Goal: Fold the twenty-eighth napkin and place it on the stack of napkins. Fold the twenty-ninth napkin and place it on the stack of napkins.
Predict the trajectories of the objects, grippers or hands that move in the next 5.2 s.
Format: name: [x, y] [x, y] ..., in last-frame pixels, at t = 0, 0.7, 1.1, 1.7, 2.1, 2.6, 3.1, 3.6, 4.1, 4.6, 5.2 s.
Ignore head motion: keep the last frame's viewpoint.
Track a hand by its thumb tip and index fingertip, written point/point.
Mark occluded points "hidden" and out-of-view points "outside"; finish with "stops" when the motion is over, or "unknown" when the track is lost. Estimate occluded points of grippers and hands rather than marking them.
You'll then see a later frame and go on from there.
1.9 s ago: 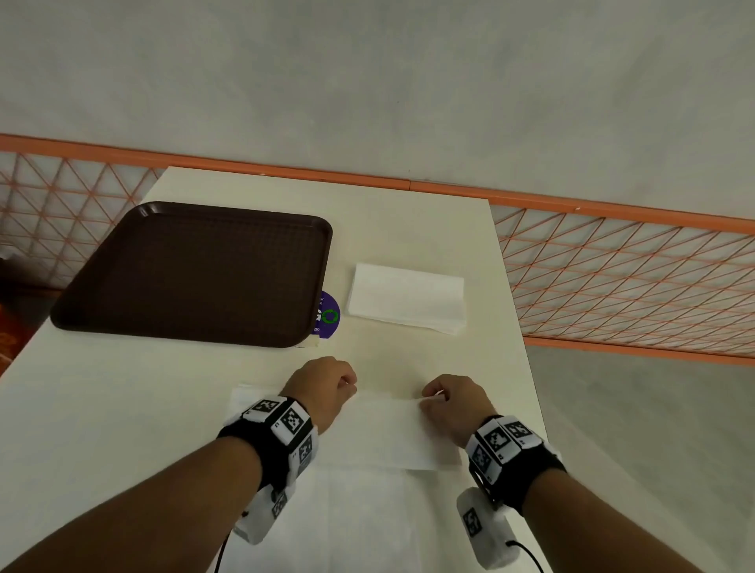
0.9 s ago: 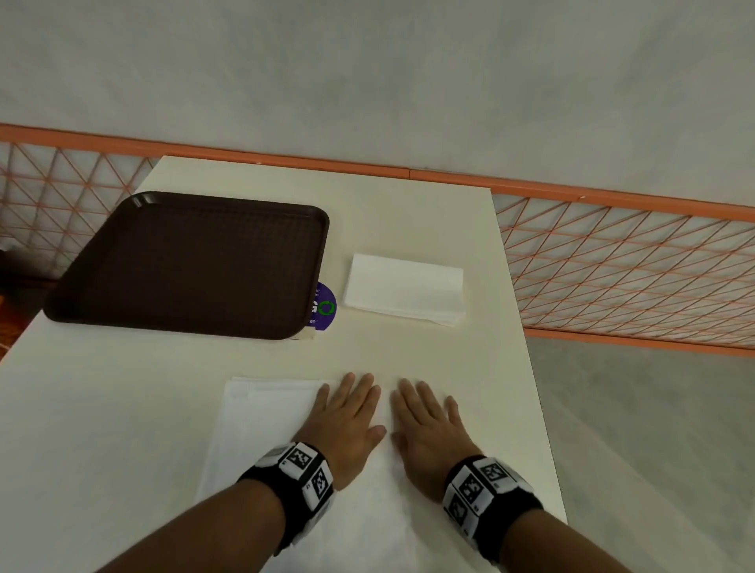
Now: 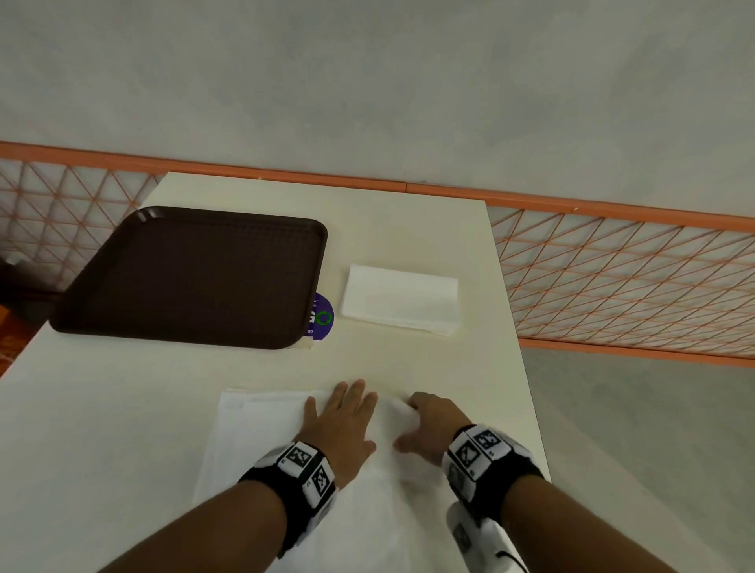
white paper napkin: [380, 435] [396, 379] [404, 313] [402, 302] [402, 296] stops
white paper napkin: [257, 437] [257, 437] [257, 437] [257, 437] [257, 437] [327, 493] [340, 514] [336, 481] [334, 477] [338, 455] [342, 439]
left hand: [374, 437]/[372, 388] [357, 354]/[355, 355] [355, 294]/[341, 309] [357, 280]/[341, 287] [365, 316]/[353, 318] [361, 441]/[357, 404] [372, 427]/[376, 381] [356, 391]/[329, 400] [357, 380]/[358, 374] [348, 362]/[351, 349] [357, 352]/[364, 330]
right hand: [392, 443]/[402, 415] [442, 377]/[440, 381] [449, 298]/[454, 307] [442, 289]/[458, 293] [429, 313]/[441, 314] [382, 439]/[384, 422] [392, 436]/[393, 434] [393, 432]/[401, 433] [393, 407]/[398, 416] [401, 395]/[402, 398] [400, 380]/[396, 375]

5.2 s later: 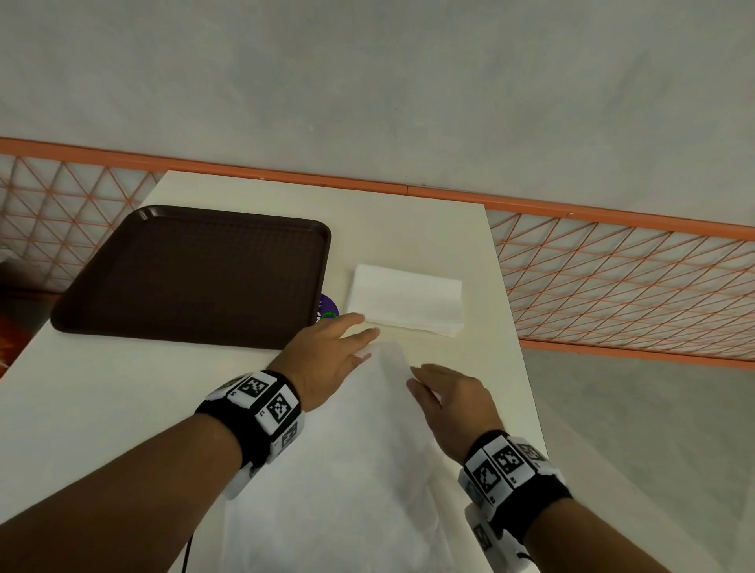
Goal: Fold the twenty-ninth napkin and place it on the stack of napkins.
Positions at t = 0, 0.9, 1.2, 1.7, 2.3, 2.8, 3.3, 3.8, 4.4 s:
white paper napkin: [360, 437] [397, 413] [381, 419] [396, 426] [401, 422] [402, 418] [418, 403] [412, 317] [408, 300]
left hand: [370, 352]/[374, 331] [344, 342]/[338, 355] [346, 371]/[353, 368] [378, 429]/[367, 395] [384, 417]/[377, 380] [390, 420]/[390, 378] [391, 405]/[382, 374] [369, 296]/[366, 305] [367, 276]/[352, 278]
right hand: [410, 379]/[405, 375] [435, 351]/[435, 358] [431, 383]/[420, 381] [453, 441]/[434, 425] [436, 416]/[440, 381] [423, 413]/[430, 391] [431, 384]/[436, 384] [453, 306]/[458, 314] [450, 290]/[462, 297]

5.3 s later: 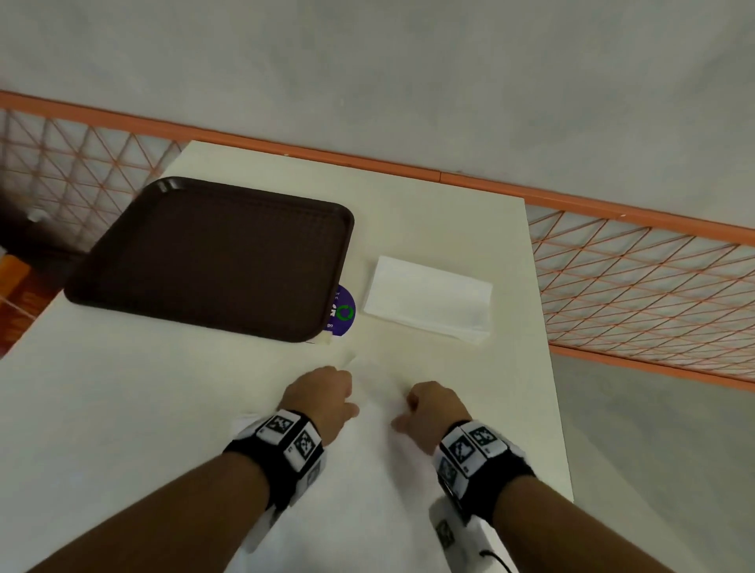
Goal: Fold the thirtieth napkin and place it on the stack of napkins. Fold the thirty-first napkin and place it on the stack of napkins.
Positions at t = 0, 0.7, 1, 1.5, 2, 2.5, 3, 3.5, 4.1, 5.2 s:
white paper napkin: [360, 473] [348, 487] [346, 485] [362, 493] [376, 487] [380, 477] [387, 472] [411, 402] [432, 292] [429, 299]
white paper napkin: hidden hidden hidden outside outside outside outside outside outside [377, 492]
left hand: [359, 399]/[346, 388] [345, 377]/[351, 372] [342, 391]/[349, 381] [344, 474]/[341, 462] [346, 480]/[339, 441] [347, 475]/[342, 447] [367, 453]/[366, 398] [362, 385]/[359, 381] [393, 264]/[379, 275] [386, 438]/[373, 410]
right hand: [392, 423]/[408, 416] [414, 400]/[404, 393] [417, 402]/[409, 402] [382, 479]/[388, 450] [401, 483]/[415, 424] [412, 485]/[420, 460] [400, 451]/[405, 431] [464, 386]/[466, 385] [479, 287]/[486, 295] [416, 418]/[425, 409]

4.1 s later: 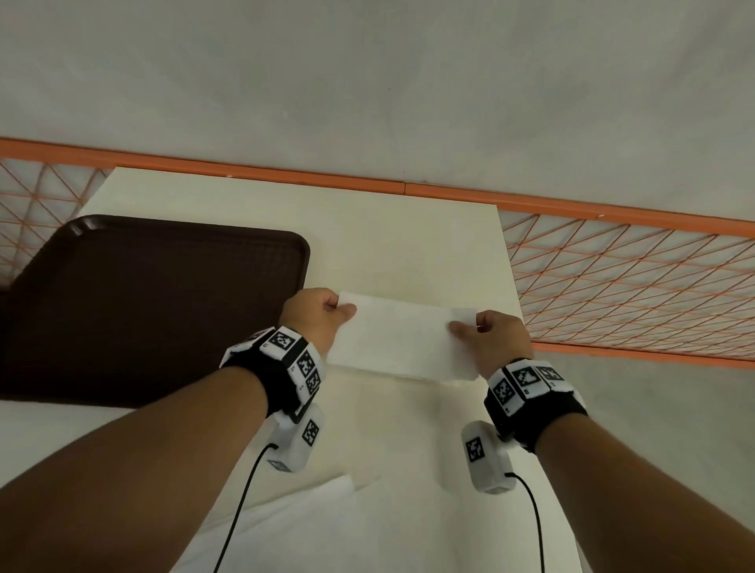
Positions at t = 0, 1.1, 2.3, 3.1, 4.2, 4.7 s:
white paper napkin: [330, 538] [353, 563] [369, 521] [360, 551] [376, 557] [376, 490]
left hand: [354, 306]/[339, 319] [358, 533]/[343, 491] [348, 510]/[343, 419] [335, 505]/[328, 514] [350, 550]/[357, 520] [325, 466]/[329, 435]
right hand: [454, 322]/[463, 331] [393, 501]/[404, 483] [398, 517]/[385, 467] outside/[379, 562] outside/[419, 570] [445, 495]/[452, 478]

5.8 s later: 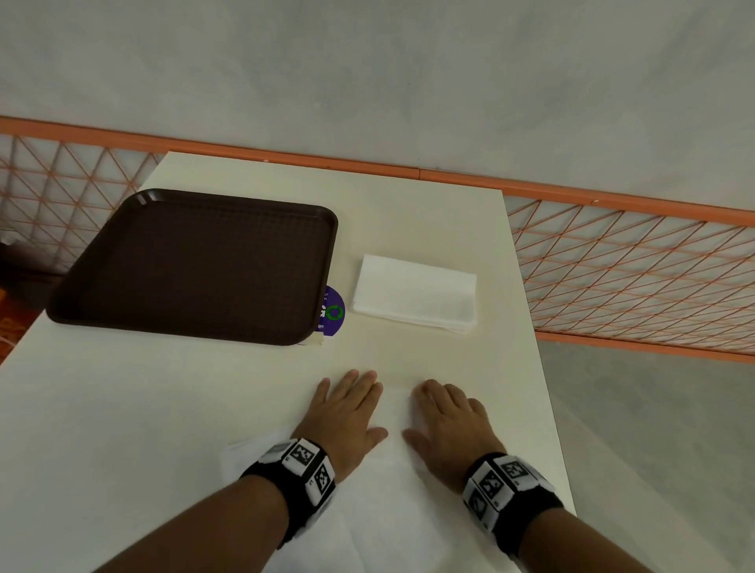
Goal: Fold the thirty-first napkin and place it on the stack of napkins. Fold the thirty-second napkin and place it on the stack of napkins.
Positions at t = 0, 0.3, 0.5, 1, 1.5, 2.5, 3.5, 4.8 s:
white paper napkin: [392, 428] [396, 430] [398, 435] [411, 382] [413, 300] [416, 290] stops
white paper napkin: [354, 520] [354, 520] [354, 520] [354, 520] [354, 520] [354, 520] [352, 491] [371, 441]
left hand: [386, 427]/[379, 392] [393, 421]/[382, 378] [390, 419]/[380, 380] [371, 353]/[358, 364] [369, 276]/[371, 284] [373, 284]/[360, 279] [359, 388]/[347, 399] [347, 362]/[348, 337]
right hand: [404, 426]/[413, 388] [403, 435]/[410, 410] [409, 421]/[412, 414] [451, 369]/[451, 360] [467, 296]/[470, 302] [465, 296]/[478, 287] [399, 434]/[406, 426] [432, 393]/[428, 393]

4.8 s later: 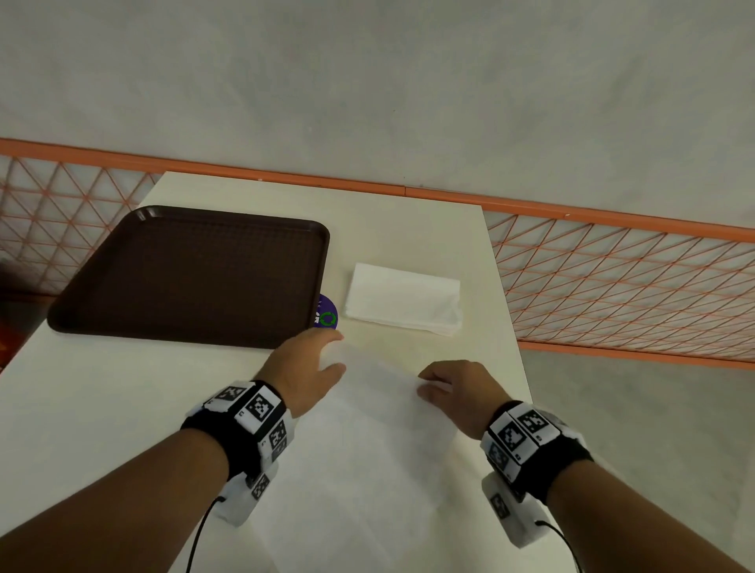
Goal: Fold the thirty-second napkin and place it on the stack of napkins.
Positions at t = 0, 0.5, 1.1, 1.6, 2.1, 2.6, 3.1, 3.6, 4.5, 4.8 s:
white paper napkin: [366, 425] [393, 380] [399, 379] [404, 398] [398, 392] [397, 400] [391, 421] [395, 417] [395, 415] [395, 422]
left hand: [342, 360]/[342, 337] [364, 330]/[366, 329] [371, 338]/[378, 325] [374, 333]/[371, 330] [377, 323]/[373, 326] [374, 354]/[373, 356] [360, 401]/[358, 398] [399, 410]/[390, 377] [380, 419]/[379, 373] [378, 423]/[375, 381]
right hand: [421, 387]/[417, 388] [435, 335]/[428, 335] [439, 344]/[432, 347] [439, 342]/[433, 347] [436, 335]/[427, 330] [433, 356]/[424, 333] [429, 412]/[406, 380] [404, 417]/[404, 377] [407, 411]/[410, 381] [410, 424]/[411, 405]

